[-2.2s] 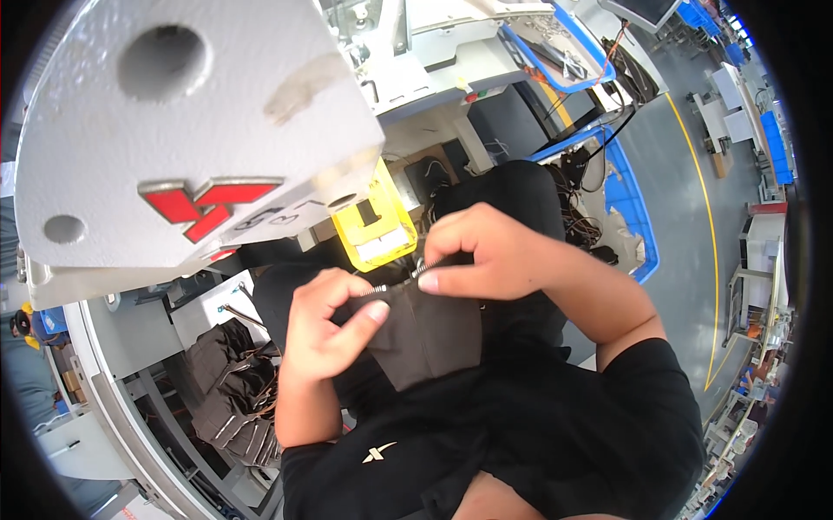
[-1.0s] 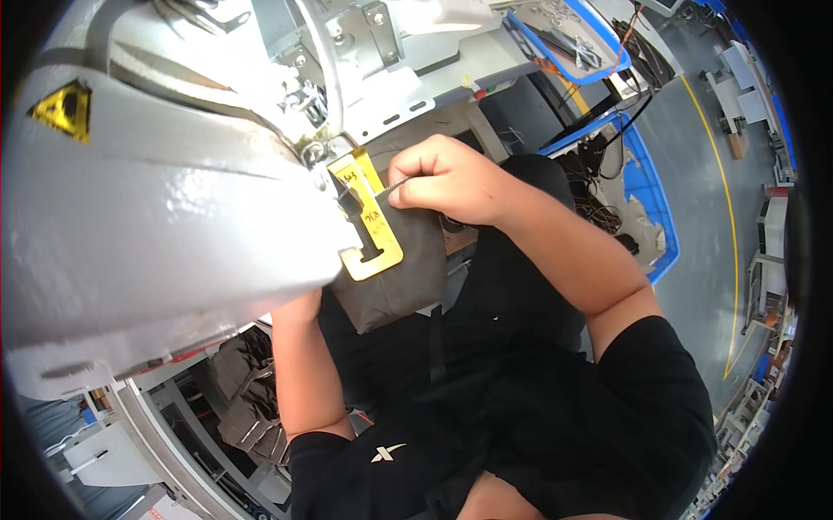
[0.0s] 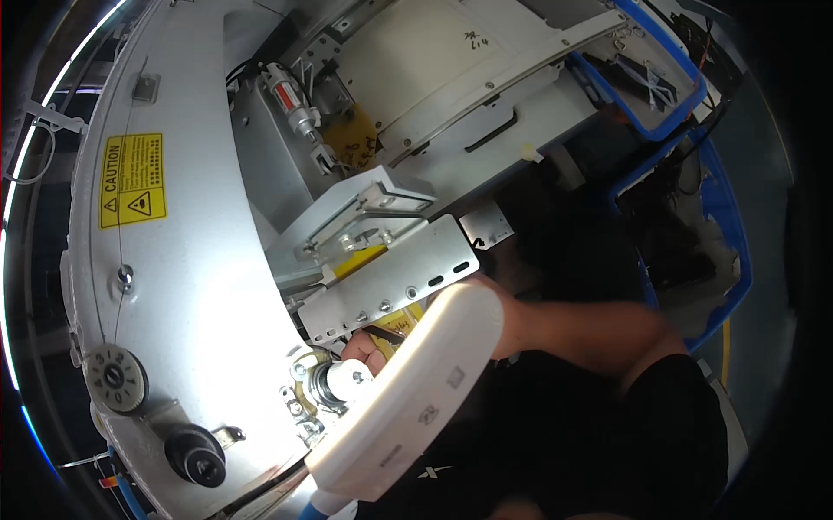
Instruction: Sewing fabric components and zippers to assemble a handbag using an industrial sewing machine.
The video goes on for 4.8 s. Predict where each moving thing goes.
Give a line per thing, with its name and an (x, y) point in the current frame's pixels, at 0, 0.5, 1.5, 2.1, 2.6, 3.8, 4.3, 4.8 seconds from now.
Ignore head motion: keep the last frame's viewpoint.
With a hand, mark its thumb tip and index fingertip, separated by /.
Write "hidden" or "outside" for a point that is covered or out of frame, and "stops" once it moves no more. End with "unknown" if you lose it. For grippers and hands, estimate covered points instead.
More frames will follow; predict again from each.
dark brown zippered fabric pouch: (443, 377) (433, 385) (446, 389) (454, 357) (457, 357) (453, 379) (455, 374) (450, 382)
left hand: (371, 373)/(332, 341) (373, 390)/(330, 354) (384, 401)/(333, 358) (434, 410)/(368, 341) (449, 412)/(417, 345) (440, 433)/(435, 422) (378, 381)/(376, 362) (371, 361)/(379, 346)
right hand: (435, 340)/(447, 335) (437, 345)/(446, 345) (442, 349)/(452, 348) (473, 407)/(508, 387) (473, 407)/(502, 397) (430, 344)/(454, 340) (438, 349)/(448, 337) (438, 352)/(446, 343)

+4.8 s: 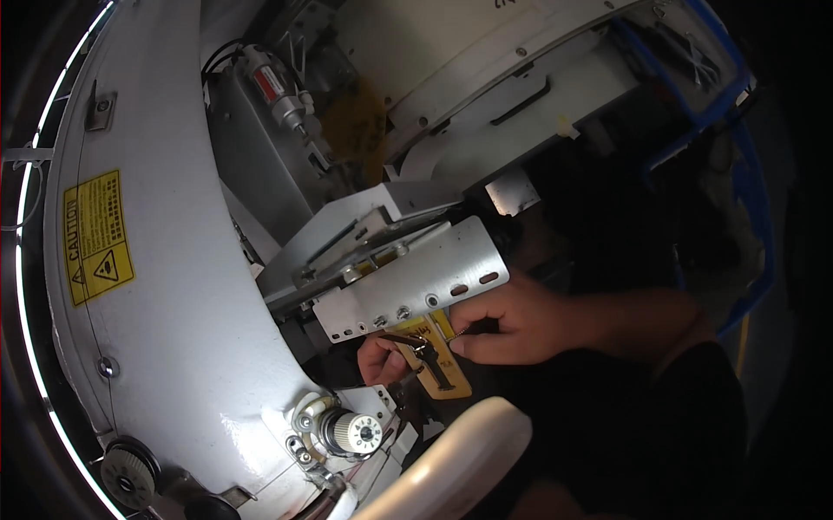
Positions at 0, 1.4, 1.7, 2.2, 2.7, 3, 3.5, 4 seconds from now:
dark brown zippered fabric pouch: (471, 377) (476, 346) (482, 331) (473, 362) (467, 375) (466, 386) stops
left hand: (391, 351)/(400, 334) (456, 411)/(430, 364) (461, 410)/(441, 366) (465, 410)/(438, 409) (463, 399)/(450, 405) (468, 405)/(450, 409) (469, 409)/(451, 413) (483, 407)/(466, 412)
right hand: (460, 350)/(468, 338) (491, 407)/(520, 395) (497, 407)/(524, 392) (506, 411)/(532, 394) (522, 402)/(502, 403) (512, 418)/(486, 420) (498, 402)/(477, 404) (473, 332)/(473, 298)

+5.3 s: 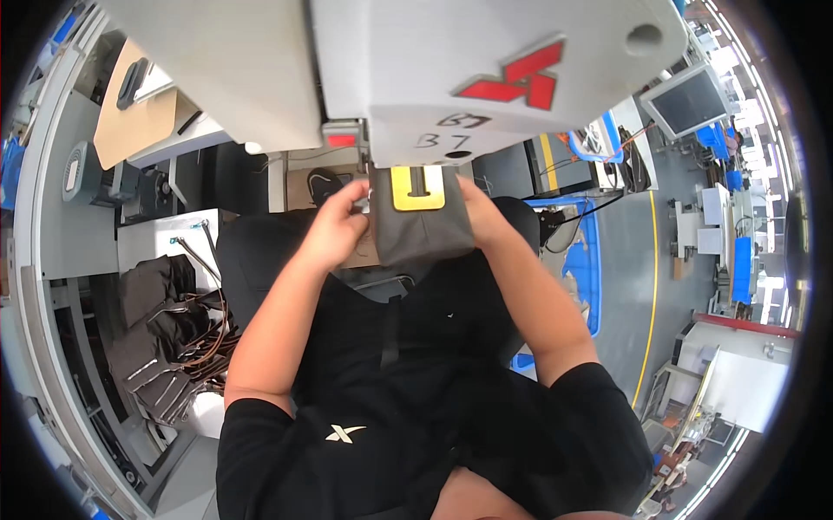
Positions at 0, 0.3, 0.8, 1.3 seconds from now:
dark brown zippered fabric pouch: (419, 221) (459, 266) (463, 231) (511, 180)
left hand: (364, 224)/(382, 192) (385, 329)/(415, 304) (403, 307)/(437, 271) (374, 226)/(388, 221)
right hand: (431, 210)/(413, 178) (464, 272)/(454, 250) (415, 385)/(395, 368) (474, 227)/(466, 212)

